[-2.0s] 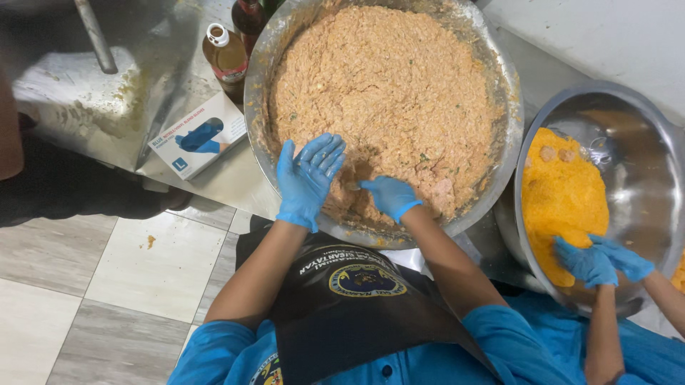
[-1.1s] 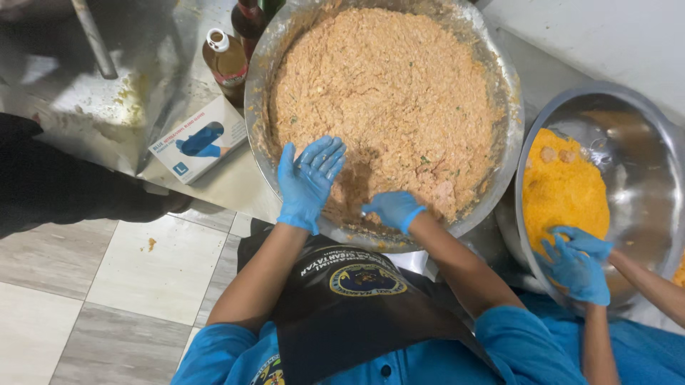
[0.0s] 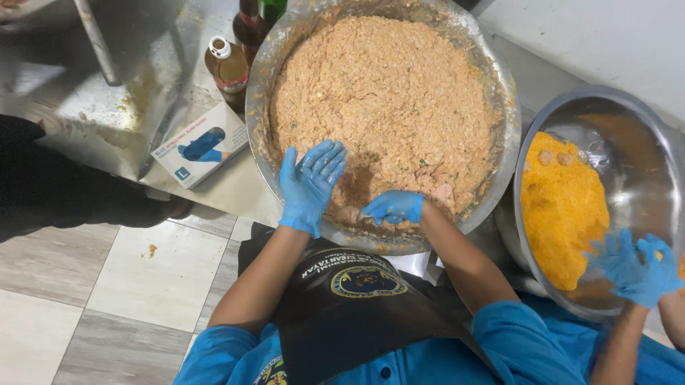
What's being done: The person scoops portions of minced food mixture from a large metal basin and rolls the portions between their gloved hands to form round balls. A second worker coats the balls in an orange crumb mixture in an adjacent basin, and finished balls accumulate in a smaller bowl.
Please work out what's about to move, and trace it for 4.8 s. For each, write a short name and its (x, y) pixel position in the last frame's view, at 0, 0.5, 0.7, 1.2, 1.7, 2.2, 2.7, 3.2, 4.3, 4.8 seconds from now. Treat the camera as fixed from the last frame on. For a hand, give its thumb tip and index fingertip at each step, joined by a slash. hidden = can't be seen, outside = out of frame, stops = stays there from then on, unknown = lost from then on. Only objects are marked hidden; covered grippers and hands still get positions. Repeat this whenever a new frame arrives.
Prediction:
small metal spoon: (360, 216) (360, 183) (364, 187) (376, 177) (362, 187) (363, 186) (372, 170) (367, 179) (506, 194) (576, 219)
minced mixture ball: hidden (344, 182) (351, 183) (356, 194) (348, 176) (357, 170) (346, 182) (353, 189) (513, 181) (579, 210)
left hand: (290, 149)/(328, 144) (316, 155)/(348, 152) (323, 154)/(354, 154) (338, 157)/(373, 161) (320, 154)/(350, 142) (325, 151)/(349, 139) (324, 148)/(359, 145) (340, 150)/(379, 156) (328, 161)/(357, 168) (330, 164)/(354, 169)
right hand: (367, 214)/(356, 215) (383, 202)/(367, 186) (389, 201)/(373, 186) (406, 194)/(389, 181) (369, 208)/(365, 190) (372, 202)/(364, 188) (390, 193)/(378, 172) (394, 198)/(377, 180) (502, 210)/(498, 199) (577, 211)/(578, 207)

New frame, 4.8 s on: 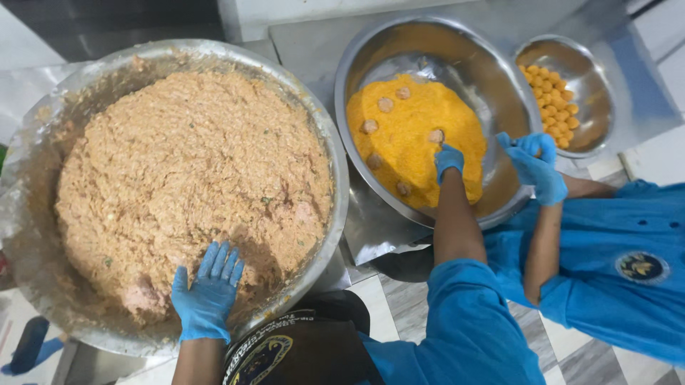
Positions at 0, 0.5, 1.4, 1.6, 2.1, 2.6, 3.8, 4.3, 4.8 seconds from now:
small metal spoon: (440, 143) (424, 115) (264, 256) (276, 264) (274, 258) (267, 258) (286, 262) (281, 246) (269, 258)
minced mixture ball: (436, 136) (428, 141) (413, 151) stops
left hand: (180, 265)/(216, 244) (158, 277)/(196, 249) (122, 300)/(156, 262) (124, 298)/(158, 260) (127, 295)/(164, 258) (131, 291)/(167, 255) stops
right hand: (436, 137)/(436, 132) (427, 127)/(421, 116) (281, 259)/(261, 253) (287, 258)/(269, 262) (291, 249)/(270, 258) (289, 252)/(270, 257) (303, 249)/(286, 258) (292, 244)/(277, 246) (294, 246)/(277, 256)

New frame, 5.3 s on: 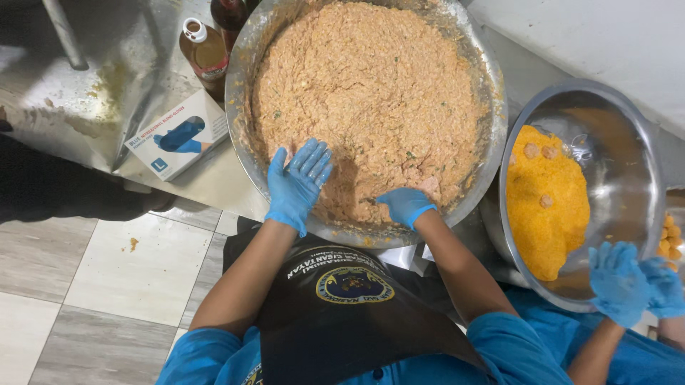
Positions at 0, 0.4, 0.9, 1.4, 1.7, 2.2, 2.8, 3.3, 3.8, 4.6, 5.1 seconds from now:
small metal spoon: (371, 200) (375, 212) (363, 185) (358, 188) (359, 189) (364, 183) (384, 182) (349, 197) (372, 175) (358, 179) (351, 190)
left hand: (281, 148)/(314, 142) (281, 149)/(314, 143) (312, 154)/(343, 153) (321, 153)/(355, 153) (322, 153)/(355, 153) (331, 153)/(366, 162) (336, 155)/(361, 157) (323, 149)/(356, 149) stops
right hand: (393, 207)/(374, 198) (386, 216)/(372, 214) (384, 201)/(370, 186) (381, 211)/(368, 191) (383, 209)/(371, 189) (392, 204)/(371, 190) (403, 200)/(387, 183) (363, 207)/(354, 197) (386, 202)/(379, 183) (375, 202)/(365, 183) (363, 202)/(356, 191)

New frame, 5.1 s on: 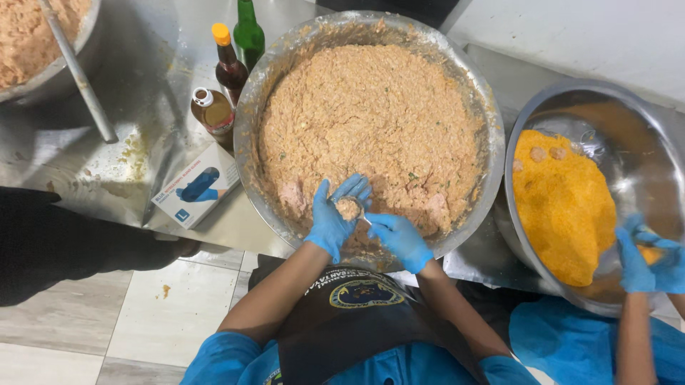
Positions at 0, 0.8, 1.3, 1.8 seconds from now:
small metal spoon: (361, 216) (366, 195) (364, 201) (359, 208)
right hand: (373, 226)/(365, 216) (383, 218)/(375, 203) (380, 224)/(371, 210) (370, 226)/(365, 213)

